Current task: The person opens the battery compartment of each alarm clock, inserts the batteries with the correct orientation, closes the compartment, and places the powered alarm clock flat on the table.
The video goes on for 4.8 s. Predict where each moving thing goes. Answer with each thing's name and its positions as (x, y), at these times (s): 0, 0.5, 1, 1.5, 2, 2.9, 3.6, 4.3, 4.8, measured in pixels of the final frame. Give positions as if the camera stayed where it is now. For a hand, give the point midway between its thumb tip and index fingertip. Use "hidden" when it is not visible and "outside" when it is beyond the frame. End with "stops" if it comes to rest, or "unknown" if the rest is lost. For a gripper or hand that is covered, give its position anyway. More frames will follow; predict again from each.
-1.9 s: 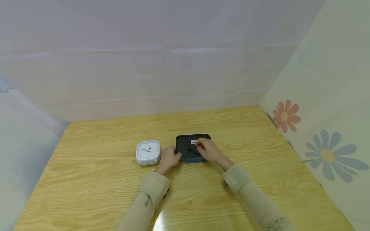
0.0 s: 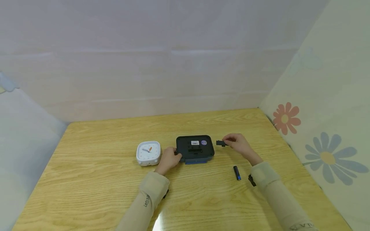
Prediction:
black battery cover: (221, 143) (227, 142) (231, 142) (232, 144) stops
right hand: (228, 141) (233, 139) (237, 140) (238, 141) (239, 141) (238, 147) (239, 163) (237, 173) (237, 174)

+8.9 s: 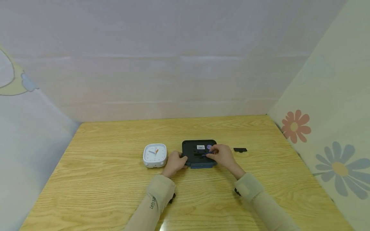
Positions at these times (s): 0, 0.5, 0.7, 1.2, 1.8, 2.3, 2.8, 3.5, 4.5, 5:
blue and black battery: (208, 153) (206, 154) (206, 154) (204, 154) (203, 154) stops

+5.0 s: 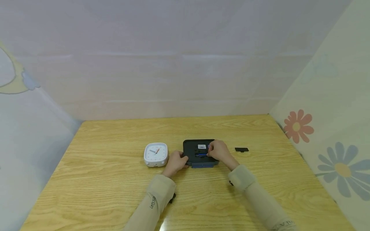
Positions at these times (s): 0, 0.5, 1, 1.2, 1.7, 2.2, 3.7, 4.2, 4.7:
right hand: (213, 156) (214, 154) (225, 154) (230, 154) (242, 153) (248, 151) (247, 151) (247, 150) (245, 147)

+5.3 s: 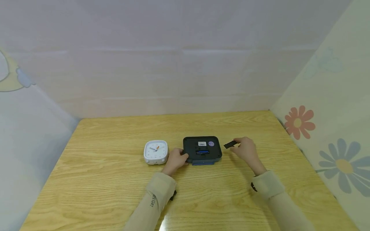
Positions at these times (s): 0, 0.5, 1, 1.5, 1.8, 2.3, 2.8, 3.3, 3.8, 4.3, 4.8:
black battery cover: (230, 144) (224, 145) (219, 147) (213, 149) (211, 150) (207, 152) (205, 153) (202, 152) stops
right hand: (237, 144) (231, 145) (224, 148) (219, 151) (217, 152) (212, 153) (209, 154) (208, 154) (207, 156) (208, 154) (208, 153)

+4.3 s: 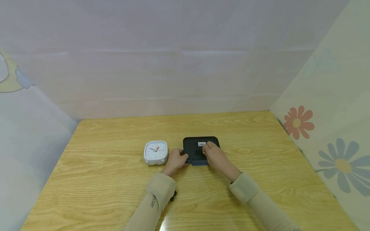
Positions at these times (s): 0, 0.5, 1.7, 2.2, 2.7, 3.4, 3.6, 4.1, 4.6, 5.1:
right hand: (207, 154) (208, 153) (212, 145) (212, 145) (213, 145) (215, 147) (215, 148) (220, 148) (223, 145) (224, 143)

